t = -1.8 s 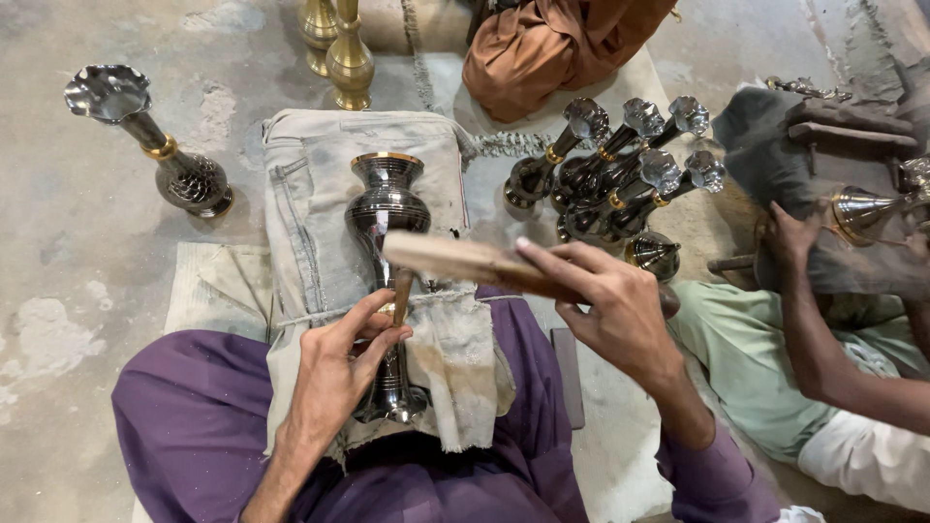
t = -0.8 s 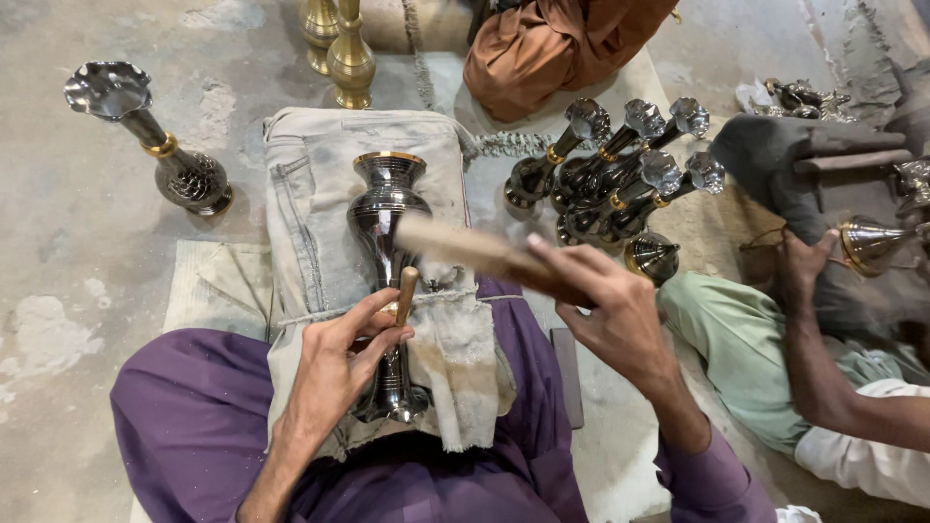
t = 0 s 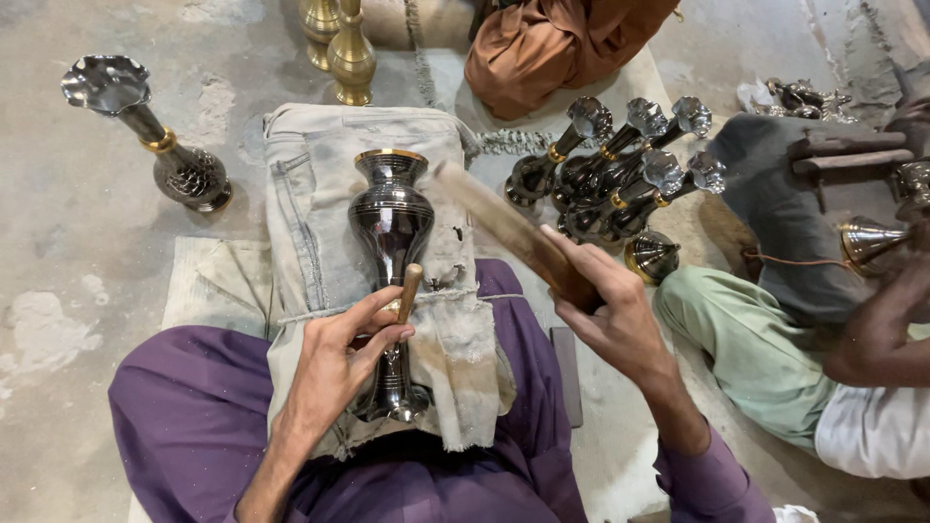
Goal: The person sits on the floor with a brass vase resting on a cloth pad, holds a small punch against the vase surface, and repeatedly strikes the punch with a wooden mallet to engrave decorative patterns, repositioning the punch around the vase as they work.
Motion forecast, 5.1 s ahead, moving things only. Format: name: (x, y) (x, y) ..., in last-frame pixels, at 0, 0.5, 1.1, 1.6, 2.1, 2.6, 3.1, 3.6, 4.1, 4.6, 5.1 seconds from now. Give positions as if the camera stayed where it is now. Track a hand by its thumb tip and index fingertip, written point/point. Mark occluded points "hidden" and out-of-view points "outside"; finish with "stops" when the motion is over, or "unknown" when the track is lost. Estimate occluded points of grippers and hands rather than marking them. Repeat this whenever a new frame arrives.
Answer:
wooden mallet stick: (523, 240) (516, 253) (516, 240) (525, 282) (529, 273) (538, 279) (532, 277) (532, 272) (528, 271) (528, 269) (531, 259)
right hand: (561, 302)/(542, 236) (559, 312)/(535, 237) (552, 290)/(529, 226) (547, 304)/(511, 252) (561, 293)/(538, 234) (567, 301)/(538, 246) (571, 301)/(546, 247) (569, 299)/(549, 242) (570, 301)/(548, 243) (568, 300)/(546, 241) (570, 299)/(554, 239)

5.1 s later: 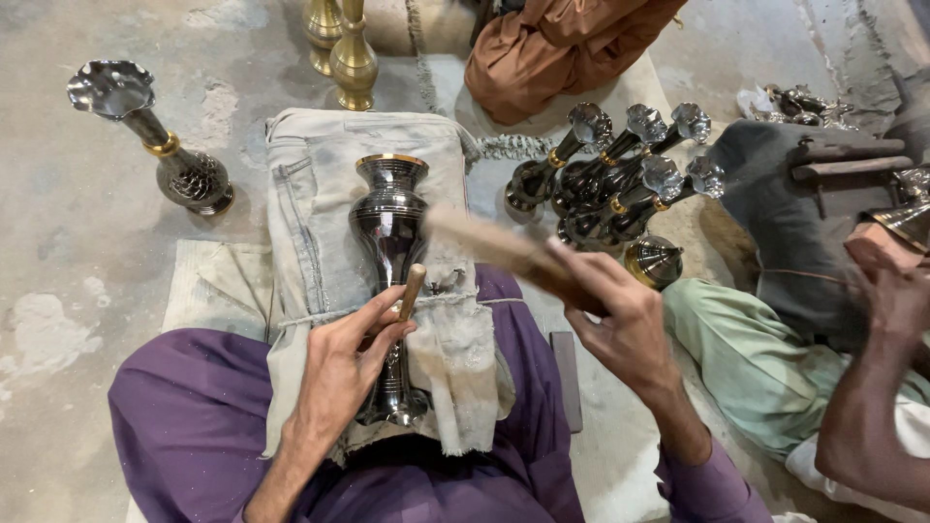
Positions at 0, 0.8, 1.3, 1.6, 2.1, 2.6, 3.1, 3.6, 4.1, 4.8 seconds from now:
wooden mallet stick: (530, 263) (520, 250) (418, 367) (401, 359) (367, 451) (574, 324) (520, 261) (536, 263) (519, 281) (527, 285)
small engraving punch: (411, 293) (393, 294) (311, 321) (306, 309) (306, 306) (347, 274) (433, 289) (436, 289) (438, 286) (429, 292)
left hand: (403, 328)/(398, 287) (402, 328)/(383, 288) (353, 347)/(314, 318) (355, 333)/(312, 306) (347, 316)/(311, 302) (362, 310)/(344, 266) (419, 321)/(428, 276) (422, 321)/(429, 279) (423, 321)/(429, 278) (421, 326)/(421, 282)
right hand: (570, 303)/(553, 244) (556, 291)/(533, 224) (435, 422)/(443, 385) (419, 404)/(431, 372) (394, 434)/(380, 415) (491, 356)/(510, 337) (511, 326)/(528, 277) (545, 328)/(548, 267) (556, 321)/(547, 254) (576, 322)/(559, 259)

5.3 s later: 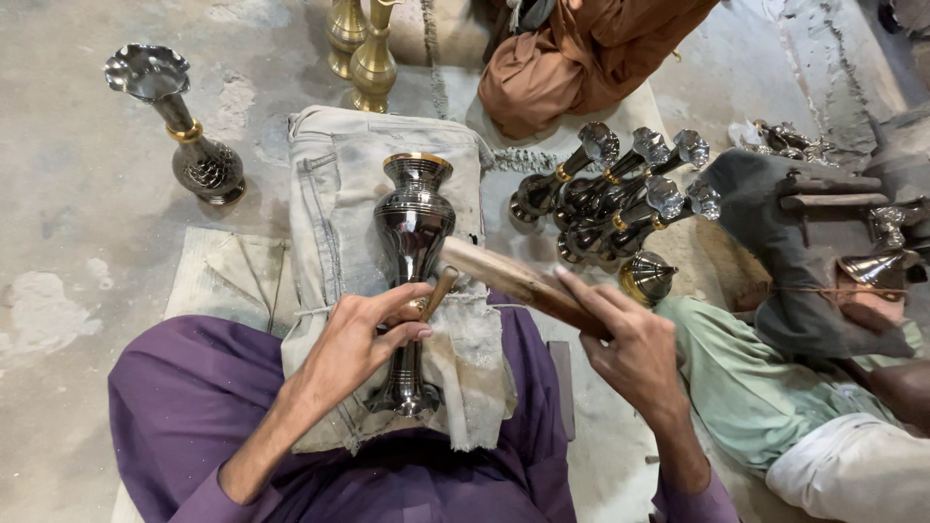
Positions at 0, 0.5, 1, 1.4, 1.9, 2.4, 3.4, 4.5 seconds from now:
wooden mallet stick: (538, 291) (538, 290) (539, 283) (549, 306) (552, 298) (533, 298) (398, 399) (557, 276)
small engraving punch: (437, 295) (429, 300) (432, 305) (422, 320) (420, 322) (412, 330) (342, 307) (453, 300)
left hand: (429, 331)/(432, 284) (421, 334)/(424, 288) (421, 339)/(426, 294) (414, 345)/(417, 299) (411, 350)/(417, 303) (406, 359)/(411, 315) (369, 338)/(351, 308) (431, 330)/(451, 285)
right hand: (586, 331)/(564, 269) (590, 327)/(565, 265) (584, 323)/(563, 263) (590, 324)/(562, 265) (581, 318)/(548, 261) (579, 316)/(534, 259) (437, 425)/(441, 386) (513, 347)/(526, 320)

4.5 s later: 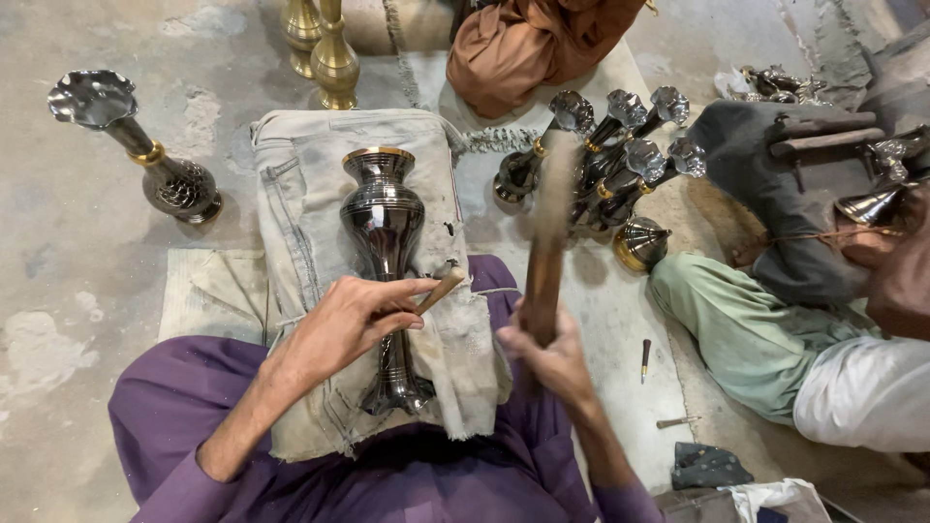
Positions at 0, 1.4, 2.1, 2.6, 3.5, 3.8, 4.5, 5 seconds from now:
wooden mallet stick: (546, 254) (457, 212) (482, 262) (523, 282) (530, 304) (578, 322) (580, 321) (535, 320)
small engraving punch: (439, 292) (383, 278) (440, 290) (444, 291) (458, 312) (463, 326) (456, 330) (449, 322)
left hand: (420, 325)/(436, 278) (394, 315)/(378, 277) (426, 323)/(429, 280) (425, 324)/(432, 283) (435, 335)/(456, 296) (430, 341)/(459, 313) (425, 345)/(452, 316) (422, 344)/(447, 306)
right hand: (509, 331)/(520, 302) (535, 270)/(488, 198) (528, 316)/(523, 272) (541, 332)/(541, 295) (540, 351)/(548, 323) (544, 352)/(555, 329) (557, 356)/(571, 327) (575, 342)/(574, 310)

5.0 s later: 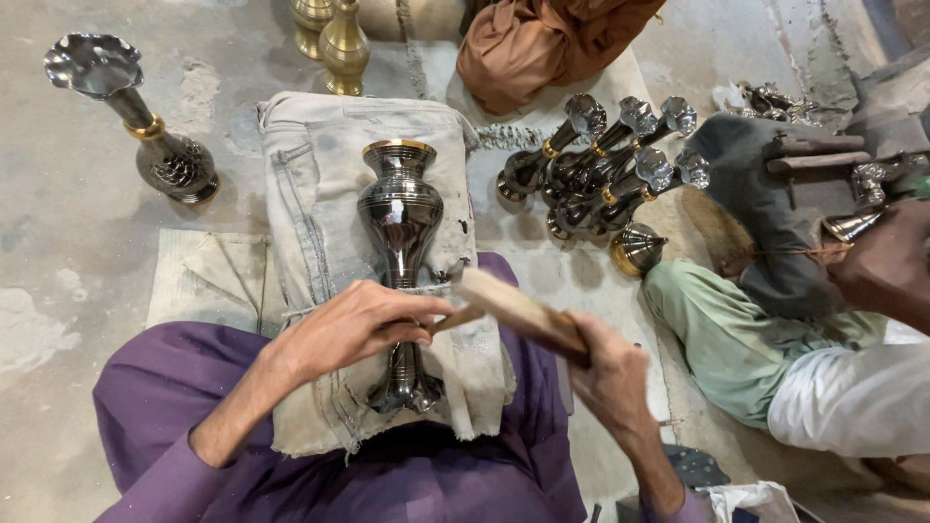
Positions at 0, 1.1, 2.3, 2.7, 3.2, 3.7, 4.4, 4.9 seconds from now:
wooden mallet stick: (535, 320) (527, 224) (527, 245) (506, 276) (544, 303) (587, 295) (600, 356) (530, 364)
small engraving punch: (455, 320) (410, 283) (401, 287) (444, 296) (454, 308) (456, 310) (464, 344) (443, 352)
left hand: (427, 340)/(454, 303) (411, 324)/(403, 281) (408, 325)/(397, 284) (425, 333)/(434, 286) (433, 336)/(452, 292) (430, 337)/(451, 293) (432, 357)/(461, 326) (427, 365)/(454, 346)
right hand: (572, 344)/(575, 312) (578, 272)/(543, 203) (575, 259)/(520, 204) (560, 306)/(547, 267) (561, 335)/(562, 299) (569, 344)/(580, 318) (578, 364)/(586, 332) (581, 361)/(583, 341)

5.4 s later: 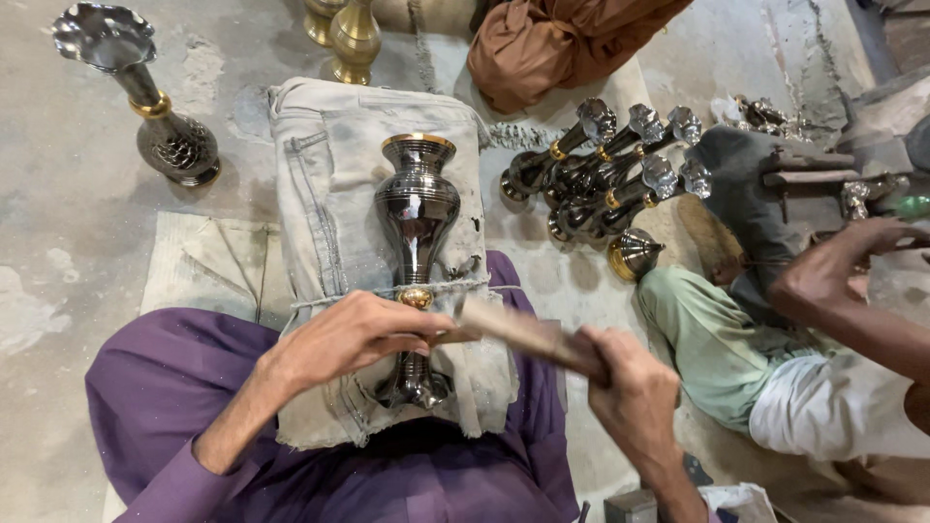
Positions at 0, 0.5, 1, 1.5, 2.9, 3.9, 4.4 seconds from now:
wooden mallet stick: (541, 338) (565, 290) (567, 281) (546, 242) (414, 370) (534, 249) (516, 253)
small engraving punch: (453, 336) (437, 314) (424, 310) (401, 296) (352, 289) (414, 293) (386, 291)
left hand: (427, 352)/(455, 319) (419, 340)/(438, 298) (413, 337)/(422, 290) (406, 334)/(402, 291) (365, 332)/(345, 278) (410, 331)/(411, 279) (396, 328)/(378, 284)
right hand: (595, 360)/(596, 328) (599, 335)/(606, 272) (599, 300)/(568, 245) (576, 254)/(525, 202) (440, 406)/(447, 371) (562, 299)/(550, 239) (549, 278)/(509, 214)

